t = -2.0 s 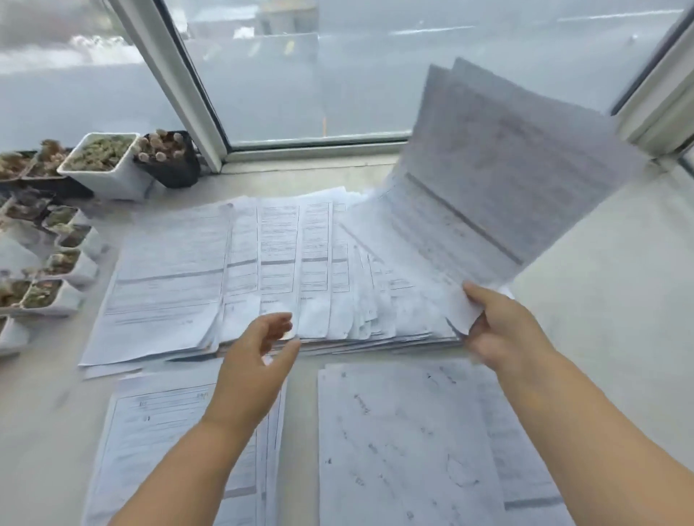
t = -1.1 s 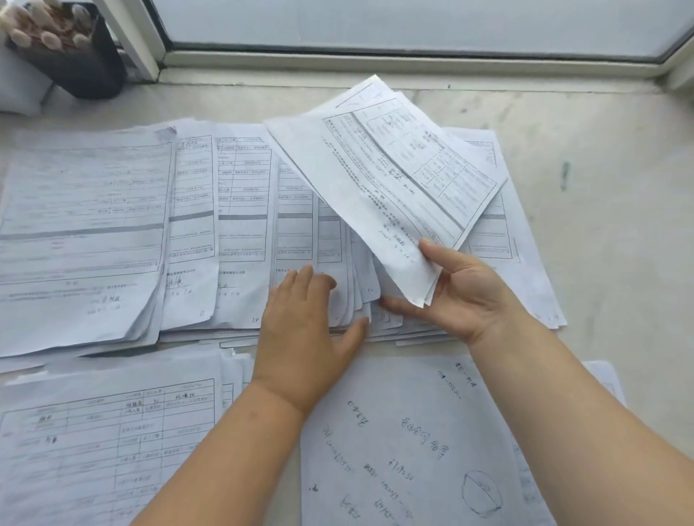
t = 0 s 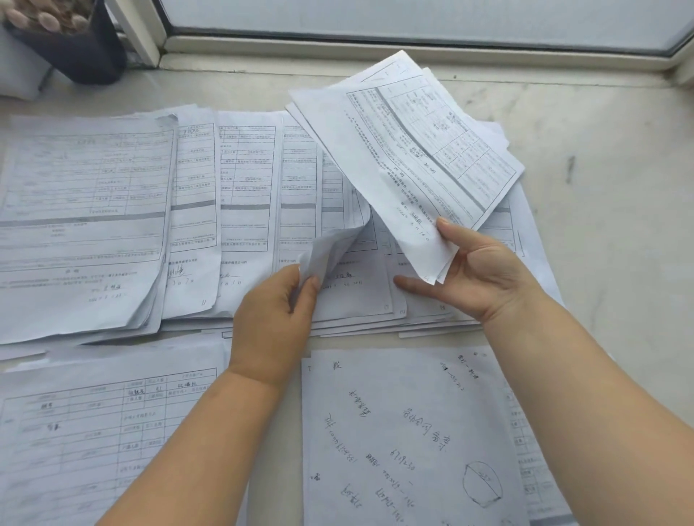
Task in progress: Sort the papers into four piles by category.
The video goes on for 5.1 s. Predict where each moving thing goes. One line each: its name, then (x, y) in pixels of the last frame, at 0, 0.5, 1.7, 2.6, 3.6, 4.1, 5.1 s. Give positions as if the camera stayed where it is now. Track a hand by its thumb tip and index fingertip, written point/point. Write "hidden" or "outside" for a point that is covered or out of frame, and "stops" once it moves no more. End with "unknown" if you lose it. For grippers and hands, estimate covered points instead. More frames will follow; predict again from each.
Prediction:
set of printed forms: (410, 161) (382, 154) (452, 160) (398, 227) hidden hidden hidden
set of printed forms: (98, 434) (98, 434) (98, 434) (98, 434) (98, 434) (165, 461) (165, 448)
left hand: (313, 277)/(303, 302) (357, 309)/(343, 267) (296, 318)/(304, 257) (326, 320)/(323, 277) outside outside outside
right hand: (430, 221)/(419, 212) (406, 220)/(384, 204) (459, 192)/(457, 173) (419, 244)/(418, 251) outside outside outside

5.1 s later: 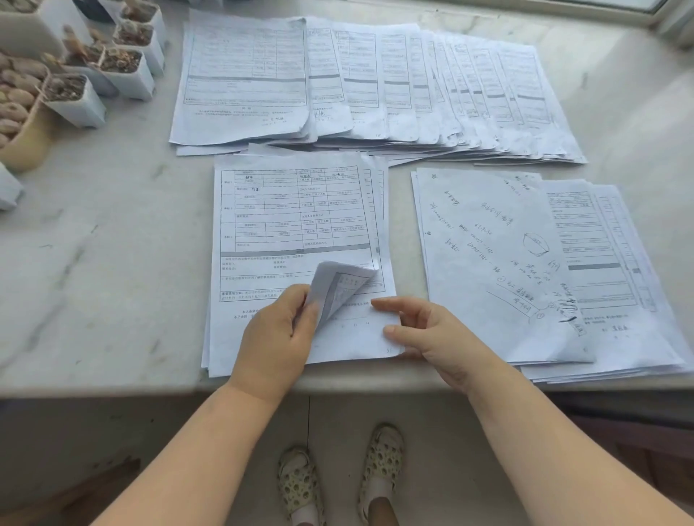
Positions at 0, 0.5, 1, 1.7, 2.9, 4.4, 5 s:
set of printed forms: (295, 255) (298, 262) (456, 93) (343, 31) (308, 31) hidden hidden
left hand: (317, 306)/(314, 319) (313, 297)/(335, 326) (264, 191)/(267, 172) (287, 132)/(286, 112) (262, 93)/(241, 109) (280, 133)/(281, 119) (370, 371)/(364, 350)
right hand: (382, 330)/(369, 308) (359, 283)/(358, 299) (477, 168)/(473, 147) (347, 86)/(347, 71) (321, 80)/(314, 66) (360, 122)/(352, 120) (406, 320)/(405, 327)

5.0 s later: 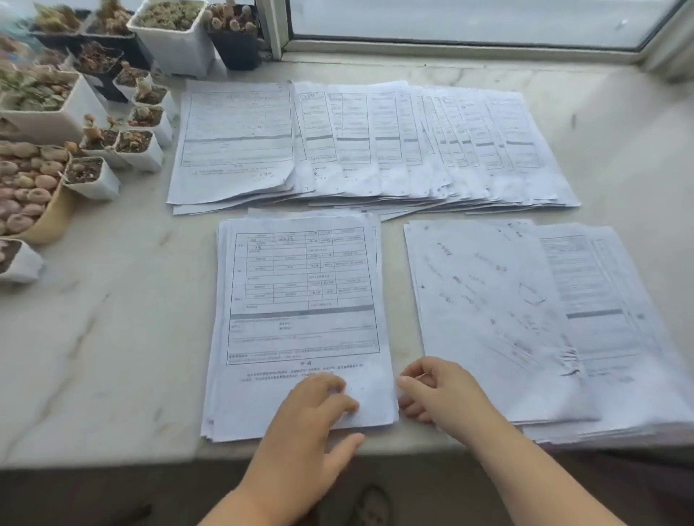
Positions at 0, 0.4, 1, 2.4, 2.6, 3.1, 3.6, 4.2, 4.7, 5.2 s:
set of printed forms: (304, 320) (304, 320) (300, 312) (303, 308) (303, 306) (302, 307) (303, 309) (309, 286) (593, 80) (435, 76)
left hand: (364, 441)/(359, 417) (360, 427)/(361, 411) (346, 394)/(335, 367) (340, 409)/(334, 394) (317, 409)/(336, 368) (298, 366)/(290, 352) (315, 387)/(313, 337) (306, 339)/(322, 324) (377, 184)/(379, 168) (377, 199)/(371, 171)
right hand: (402, 381)/(401, 387) (389, 398)/(381, 398) (374, 395)/(391, 395) (361, 359)/(368, 367) (358, 359)/(370, 365) (380, 386)/(377, 358) (393, 347)/(394, 336) (410, 347)/(390, 351) (535, 154)/(543, 139) (418, 138)/(419, 127)

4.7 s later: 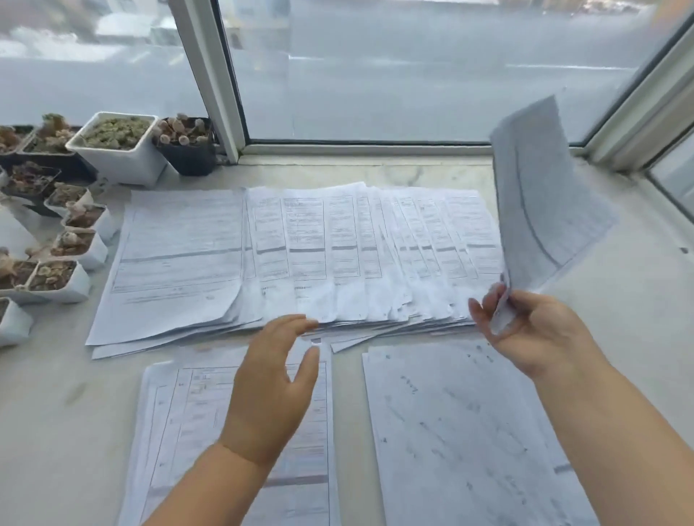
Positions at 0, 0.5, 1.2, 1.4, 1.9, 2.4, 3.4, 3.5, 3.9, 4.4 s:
set of printed forms: (542, 206) (389, 181) (373, 214) (305, 232) (337, 253) stops
sheaf of overlapping forms: (176, 260) (176, 260) (212, 222) (241, 226) (174, 257) stops
left hand: (317, 346)/(321, 319) (333, 320)/(326, 288) (210, 290)/(219, 289) (223, 286)/(220, 267) (285, 313)/(291, 282) (301, 312)/(297, 290) (301, 285)/(298, 307) stops
right hand: (492, 292)/(498, 281) (372, 258)/(371, 249) (415, 265)/(402, 257) (359, 271)/(344, 267) (345, 297)/(343, 296) (340, 287)/(343, 295) (344, 294)/(346, 299) (343, 294)/(345, 299) (335, 284)/(350, 297) (340, 276)/(346, 296)

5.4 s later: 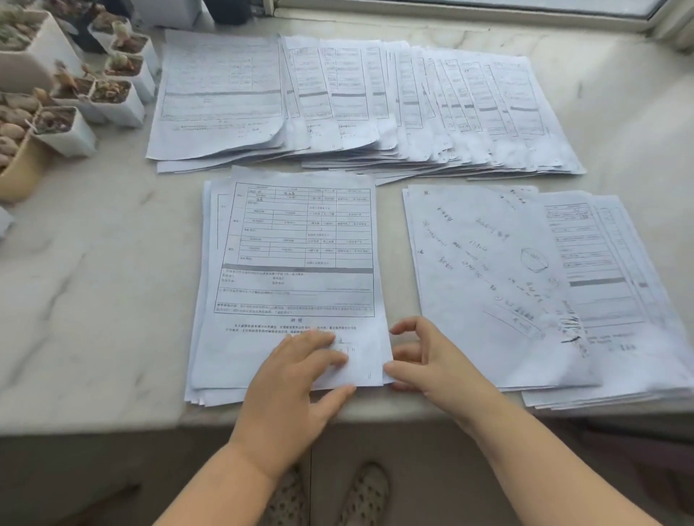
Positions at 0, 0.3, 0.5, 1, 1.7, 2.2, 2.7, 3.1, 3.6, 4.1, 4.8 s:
set of printed forms: (298, 277) (300, 271) (300, 271) (300, 271) (306, 282) (469, 54) (343, 37) (295, 29) (318, 105) (325, 136) hidden
sheaf of overlapping forms: (219, 95) (219, 95) (219, 95) (219, 95) (219, 95) (219, 95) (219, 97) (221, 97) (170, 53) (223, 95) (223, 95)
left hand: (353, 384)/(348, 362) (340, 373)/(344, 365) (321, 349)/(320, 356) (341, 373)/(334, 355) (299, 322)/(317, 346) (238, 154)/(235, 124) (270, 153)/(261, 130) (272, 146)/(254, 124) (172, 91)/(185, 106) (261, 155)/(263, 130) (326, 309)/(331, 297)
right hand: (386, 367)/(388, 338) (384, 367)/(389, 344) (381, 362)/(386, 339) (373, 338)/(370, 340) (379, 333)/(366, 334) (448, 70)/(463, 97) (339, 88)/(337, 78) (290, 77)/(280, 59) (354, 106)/(348, 113) (319, 119)/(320, 120) (378, 307)/(388, 300)

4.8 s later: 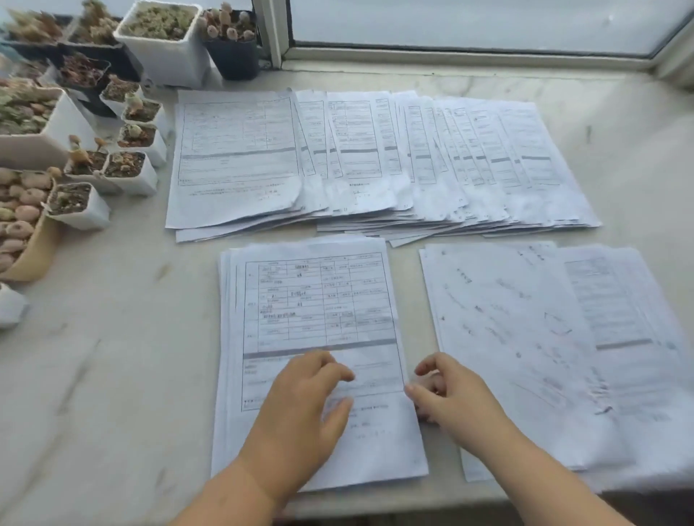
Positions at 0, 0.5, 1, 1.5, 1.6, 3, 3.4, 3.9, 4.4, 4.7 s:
set of printed forms: (320, 347) (320, 347) (316, 334) (318, 333) (318, 334) (320, 336) (318, 340) (314, 345) (341, 251) (405, 219)
left hand: (354, 402)/(358, 384) (398, 490)/(386, 457) (374, 464)/(375, 459) (384, 480)/(370, 452) (381, 478)/(368, 453) (371, 469)/(352, 437) (357, 448)/(351, 410) (344, 430)/(350, 398) (320, 278)/(314, 265) (368, 214)/(375, 189)
right hand: (405, 387)/(414, 379) (420, 448)/(407, 416) (412, 439)/(406, 406) (399, 431)/(409, 393) (395, 425)/(409, 394) (395, 423)/(397, 438) (425, 382)/(410, 412) (422, 422)/(424, 430) (472, 326)/(442, 310) (496, 254)/(481, 252)

